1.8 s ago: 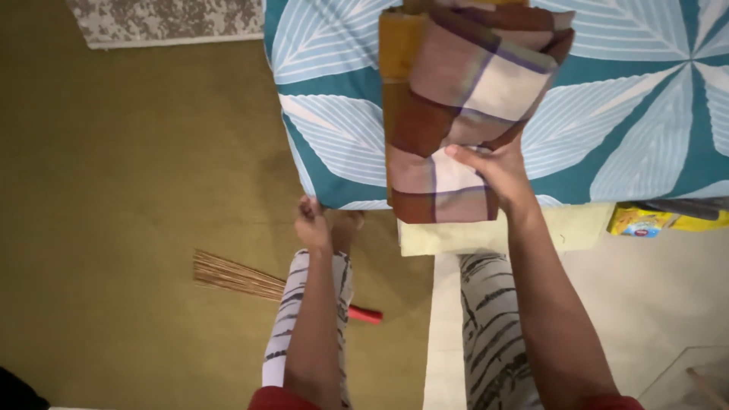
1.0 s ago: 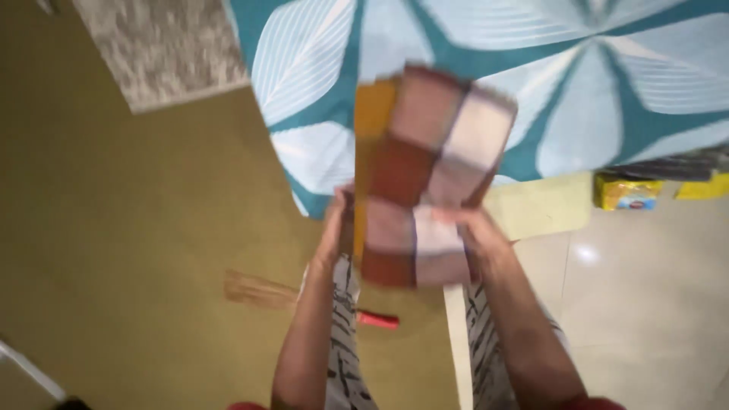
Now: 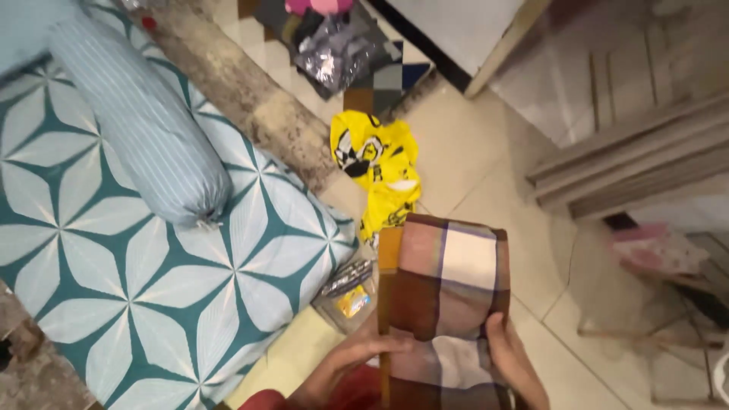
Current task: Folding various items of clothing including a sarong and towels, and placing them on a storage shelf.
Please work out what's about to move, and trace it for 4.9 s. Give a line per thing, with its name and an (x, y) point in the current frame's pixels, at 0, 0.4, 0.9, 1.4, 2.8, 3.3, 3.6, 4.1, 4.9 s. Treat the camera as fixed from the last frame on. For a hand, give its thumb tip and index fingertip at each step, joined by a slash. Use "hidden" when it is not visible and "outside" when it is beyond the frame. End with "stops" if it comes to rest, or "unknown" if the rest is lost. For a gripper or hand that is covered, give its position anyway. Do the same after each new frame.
stack of folded sarongs with brown plaid on top: (444, 313) (480, 177) (379, 18) outside outside outside outside outside outside
left hand: (407, 339)/(409, 304) (461, 202)/(438, 145) (373, 39)/(354, 35) outside outside outside outside outside outside
right hand: (494, 306)/(484, 294) (505, 161)/(508, 154) (395, 19)/(380, 8) outside outside outside outside outside outside

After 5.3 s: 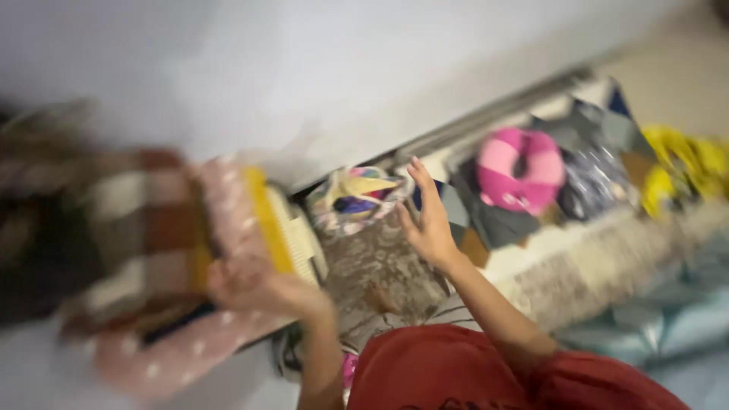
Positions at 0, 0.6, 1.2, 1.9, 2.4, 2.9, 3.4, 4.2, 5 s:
yellow cartoon-print towel: (689, 169) (689, 169) (689, 169) (689, 169) (689, 169) outside outside outside outside
left hand: (255, 263)/(217, 279) outside outside outside outside outside outside outside outside
right hand: (399, 207)/(409, 169) outside outside outside outside outside outside outside outside

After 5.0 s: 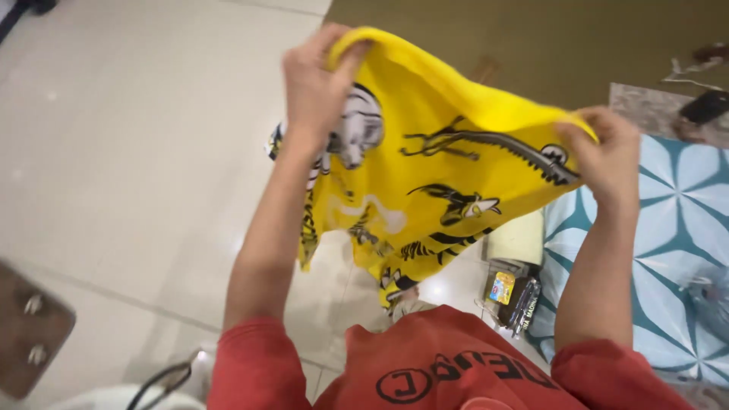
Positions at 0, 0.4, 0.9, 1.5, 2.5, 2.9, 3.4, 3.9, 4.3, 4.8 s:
yellow cartoon-print towel: (416, 165) (397, 78) (383, 118) (406, 215) (417, 211) (435, 229) (436, 242) (431, 254) (440, 264) (434, 259)
left hand: (363, 44)/(358, 39) outside outside (451, 185)/(489, 176) (470, 208)/(475, 202) (426, 189)/(444, 181) (447, 202)/(481, 186) (468, 195)/(463, 202) (427, 242)/(442, 252) (470, 239)/(476, 238)
right hand: (559, 129)/(567, 125) (600, 166)/(611, 143) (593, 277)/(594, 270) (443, 252)/(416, 243) (432, 191)/(458, 188) (463, 230)/(469, 222) (445, 244)/(451, 232) (454, 290)/(460, 281) (504, 284)/(506, 281) (460, 248)/(477, 245)

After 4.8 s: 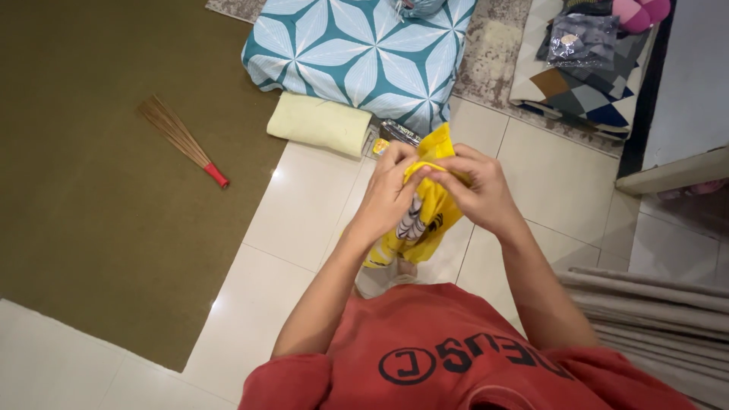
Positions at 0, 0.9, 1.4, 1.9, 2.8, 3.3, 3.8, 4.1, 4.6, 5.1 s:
yellow cartoon-print towel: (424, 207) (466, 192) (477, 215) (439, 199) (390, 217) (397, 208) (392, 211) (396, 213) (372, 234) (381, 199)
left hand: (425, 171)/(421, 165) (372, 217)/(372, 203) (298, 266)/(291, 261) (221, 192)/(216, 191) (348, 237)/(337, 222) (333, 208)/(329, 200) (307, 180)/(302, 173) (339, 185)/(328, 186) (318, 142)/(318, 134) (424, 142)/(414, 141)
right hand: (432, 181)/(431, 165) (558, 139)/(564, 134) unknown

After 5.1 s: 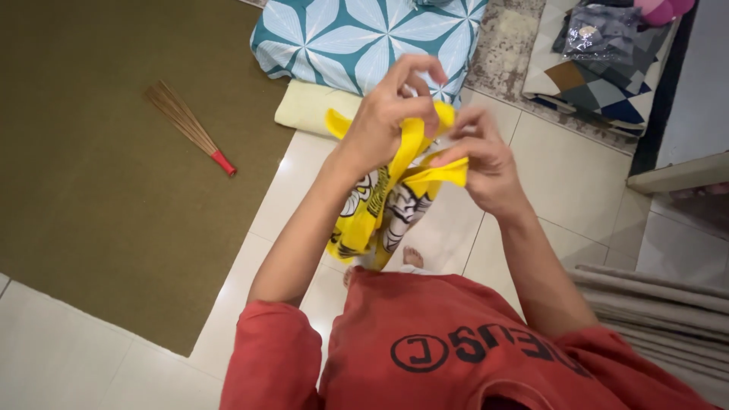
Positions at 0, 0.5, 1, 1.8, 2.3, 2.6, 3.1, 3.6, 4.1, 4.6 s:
yellow cartoon-print towel: (390, 188) (407, 159) (481, 163) (452, 74) outside outside outside outside outside (407, 27)
left hand: (436, 131)/(426, 130) (417, 198)/(425, 181) (341, 217)/(349, 191) (279, 24)/(288, 17) unknown
right hand: (440, 163)/(438, 154) (456, 123)/(450, 115) (634, 95)/(651, 90) (658, 69)/(664, 66) outside outside outside outside (510, 19)/(509, 22) (466, 31)/(467, 32)

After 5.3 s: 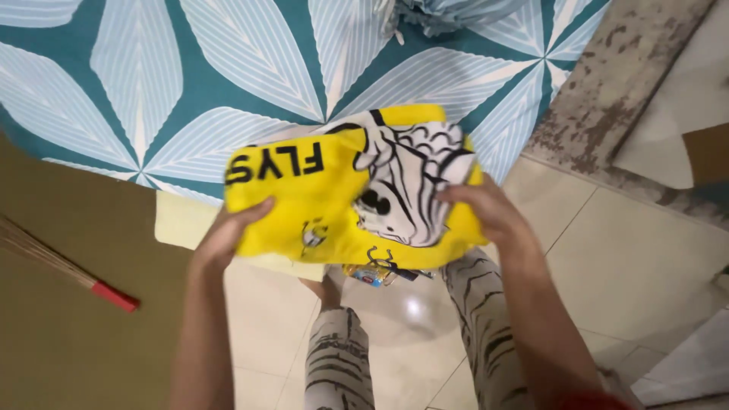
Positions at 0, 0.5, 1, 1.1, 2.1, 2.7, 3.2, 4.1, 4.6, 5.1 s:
yellow cartoon-print towel: (355, 191) (373, 194) (376, 191) (374, 191) (383, 196) (368, 169) (433, 127) outside hidden hidden
left hand: (265, 202)/(262, 184) (248, 320)/(245, 301) (297, 295)/(292, 284) (300, 296)/(295, 286) (266, 263)/(260, 251) (289, 220)/(273, 200) (415, 201)/(406, 171) outside unknown
right hand: (446, 192)/(446, 166) (538, 266)/(537, 229) (508, 231)/(492, 217) (476, 205)/(475, 192) (483, 233)/(495, 218) (402, 187)/(403, 163) (453, 166)/(469, 158) outside unknown

